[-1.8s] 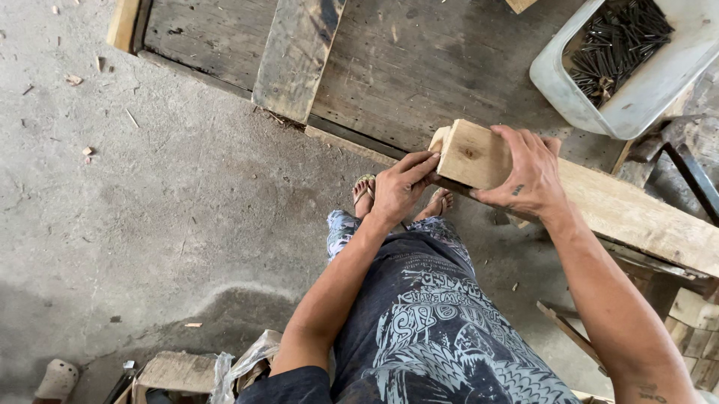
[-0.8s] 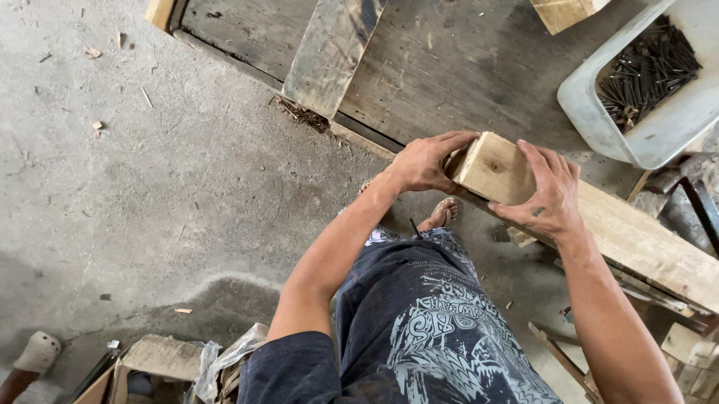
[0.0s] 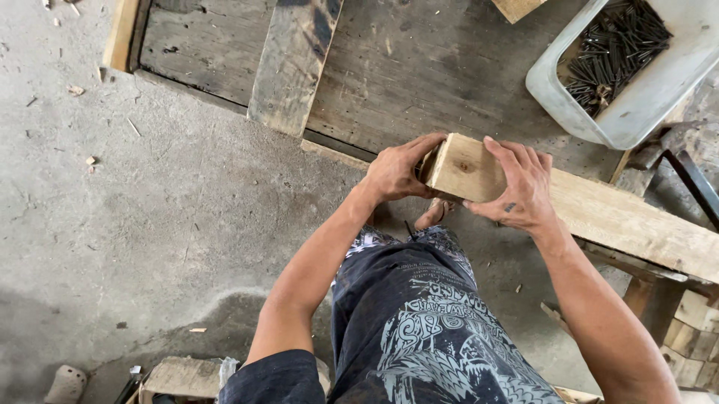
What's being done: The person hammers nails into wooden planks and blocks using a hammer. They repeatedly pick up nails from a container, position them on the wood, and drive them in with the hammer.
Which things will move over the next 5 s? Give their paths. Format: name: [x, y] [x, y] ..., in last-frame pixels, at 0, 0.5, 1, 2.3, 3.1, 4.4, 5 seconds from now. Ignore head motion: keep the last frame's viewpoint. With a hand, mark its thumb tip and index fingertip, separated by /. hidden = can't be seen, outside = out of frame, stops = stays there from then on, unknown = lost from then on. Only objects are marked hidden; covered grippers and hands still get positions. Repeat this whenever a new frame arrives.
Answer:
claw hammer: [685, 168] [685, 168] [685, 168] [685, 168] [682, 159] [556, 180] [558, 182]
long pale wooden plank with a knot: [590, 211] [590, 210] [585, 211] [577, 215] [575, 200] [586, 197] [586, 197]
small bunch of dark nails: hidden hidden hidden [408, 177] [405, 167] [390, 226] [409, 174]
left hand: [436, 194]/[446, 132] [432, 196]/[444, 132] [431, 194]/[442, 132] [433, 173]/[424, 160] [427, 164]/[414, 157] [378, 212]/[378, 201] [429, 166]/[430, 163]
right hand: [470, 207]/[489, 140] [473, 207]/[487, 140] [470, 206]/[486, 141] [457, 213]/[481, 141] [669, 167]/[693, 157] [563, 195]/[566, 170] [560, 195]/[561, 172]

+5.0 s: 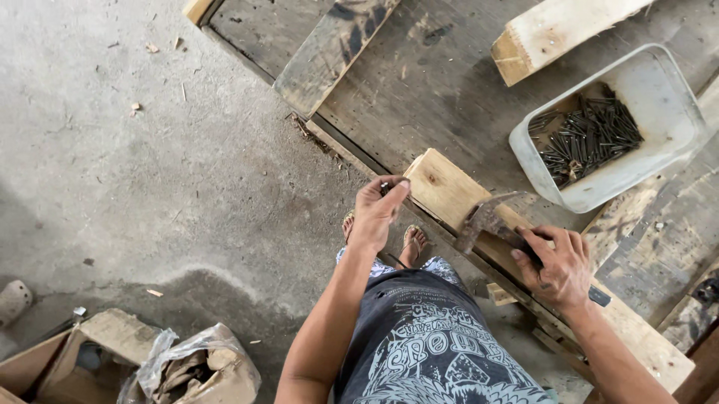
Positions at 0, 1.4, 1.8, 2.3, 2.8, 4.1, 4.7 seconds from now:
claw hammer: [517, 238] [517, 244] [514, 243] [509, 240] [511, 234] [512, 238] [504, 246]
long pale wooden plank with a knot: [544, 267] [544, 267] [544, 267] [544, 267] [544, 267] [530, 242] [546, 266]
small bunch of dark nails: [386, 186] [404, 192] [409, 196] hidden hidden [404, 196] [402, 196]
single steel nail: [402, 181] [426, 182] [425, 184] stops
left hand: [406, 185]/[408, 182] [426, 186]/[424, 179] [427, 188]/[427, 180] [434, 191]/[434, 182] [434, 195]/[435, 184] [424, 194]/[410, 176] [405, 208]/[416, 188]
right hand: [516, 251]/[522, 229] [510, 254]/[520, 235] [513, 256]/[527, 238] [508, 266]/[513, 256] [492, 251]/[507, 243] [509, 261]/[530, 244] [501, 271]/[522, 262]

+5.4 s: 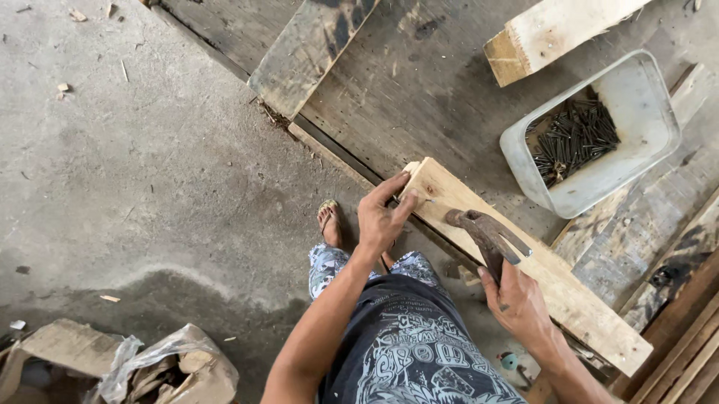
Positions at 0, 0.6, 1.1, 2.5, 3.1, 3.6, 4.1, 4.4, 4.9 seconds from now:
claw hammer: [491, 252] [483, 231] [495, 227] [616, 313] [558, 283] [470, 220] [471, 217] [498, 229] [484, 237]
long pale wooden plank with a knot: [526, 267] [527, 261] [530, 261] [524, 254] [524, 256] [531, 249] [532, 249] [528, 254] [528, 254]
small bunch of dark nails: [392, 202] [397, 200] [400, 197] [402, 194] [403, 195] [400, 187] [399, 184] [381, 198] [355, 217]
left hand: [412, 193]/[405, 175] [416, 185]/[407, 168] [419, 183]/[410, 165] [419, 184]/[411, 168] [419, 186]/[413, 170] [416, 177]/[411, 162] [414, 174]/[409, 159] [386, 162]/[390, 158] [349, 200]/[354, 187]
right hand: [483, 271]/[497, 244] [480, 255]/[495, 245] [484, 253]/[499, 244] [598, 329]/[610, 312] [507, 262]/[520, 255] [467, 248]/[478, 245] [467, 238]/[479, 242] [477, 249]/[497, 251] [465, 252]/[486, 253]

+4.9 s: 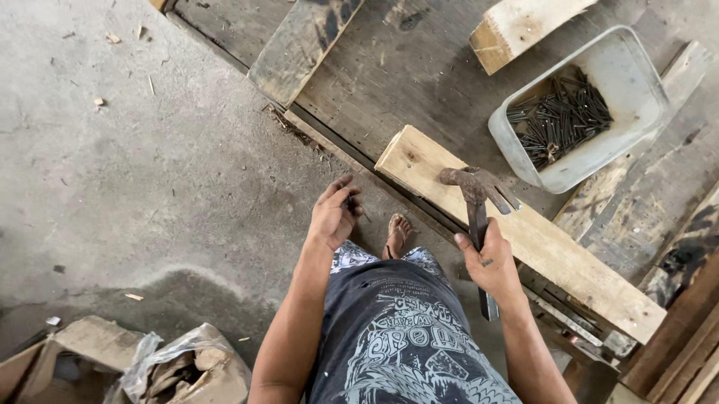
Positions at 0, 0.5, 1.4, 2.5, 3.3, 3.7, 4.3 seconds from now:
claw hammer: [477, 219] [480, 210] [505, 226] [469, 163] [462, 165] [470, 141] [460, 159]
long pale wooden plank with a knot: [517, 232] [517, 232] [508, 245] [513, 241] [511, 242] [510, 244] [517, 241]
small bunch of dark nails: [352, 204] [355, 164] [375, 144] hidden hidden hidden hidden
left hand: [346, 187]/[351, 176] [373, 159]/[365, 146] [391, 138]/[385, 139] [409, 148]/[392, 142] stops
right hand: [459, 235]/[480, 235] [467, 228]/[481, 232] [495, 245]/[517, 227] [467, 180]/[477, 169] [461, 181]/[467, 168] [479, 157]/[476, 134] [462, 176]/[465, 147]

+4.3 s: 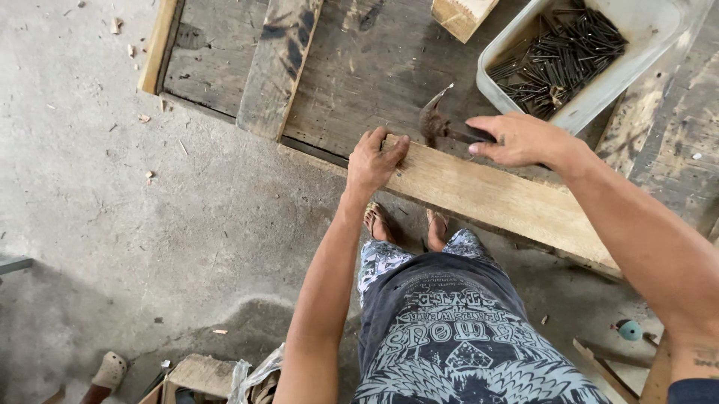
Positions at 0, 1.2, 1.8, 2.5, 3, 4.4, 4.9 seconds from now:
claw hammer: [463, 135] [515, 213] [511, 210] [496, 171] [483, 169] [461, 193] [503, 220]
long pale wooden plank with a knot: [536, 209] [554, 221] [554, 221] [554, 221] [554, 221] [538, 212] [532, 212]
small bunch of dark nails: hidden [343, 200] [392, 155] [405, 163] [410, 161] [393, 139] [397, 140]
single steel nail: hidden hidden [403, 143] [417, 150] [421, 151] hidden [428, 156]
left hand: [407, 140]/[389, 141] [338, 186]/[341, 179] [410, 145]/[406, 140] [416, 153]/[414, 144] [420, 156]/[419, 148] [406, 133]/[406, 127] [406, 133]/[408, 128]
right hand: [468, 151]/[465, 120] [510, 238]/[525, 201] [508, 237]/[522, 202] [488, 191]/[502, 169] [484, 189]/[504, 157] [446, 219]/[459, 213] [454, 213]/[467, 211]

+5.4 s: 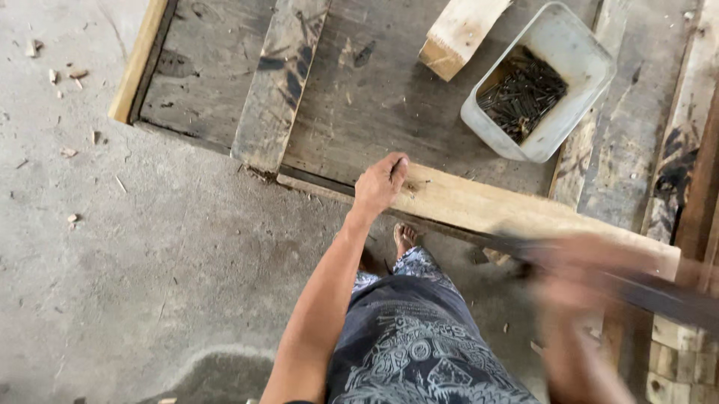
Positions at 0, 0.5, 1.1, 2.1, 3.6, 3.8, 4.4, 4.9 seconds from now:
claw hammer: [607, 278] [627, 261] [499, 241] [462, 215] [550, 353] [559, 346] [601, 339] [620, 339]
long pale wooden plank with a knot: [534, 226] [534, 226] [532, 225] [530, 229] [579, 238] [578, 245] [557, 241] [552, 237]
left hand: [406, 163]/[405, 159] [405, 163]/[404, 159] [407, 161]/[406, 157] [406, 159]/[406, 157] [475, 240]/[518, 192] [473, 246]/[514, 201] [489, 252]/[526, 201] [496, 250]/[525, 200]
right hand: [567, 250]/[565, 243] [674, 301]/[667, 286] [465, 231]/[473, 228] [447, 231]/[456, 224] [536, 353]/[539, 358] [542, 349]/[543, 349] [575, 336]/[580, 343] [590, 335]/[596, 347]

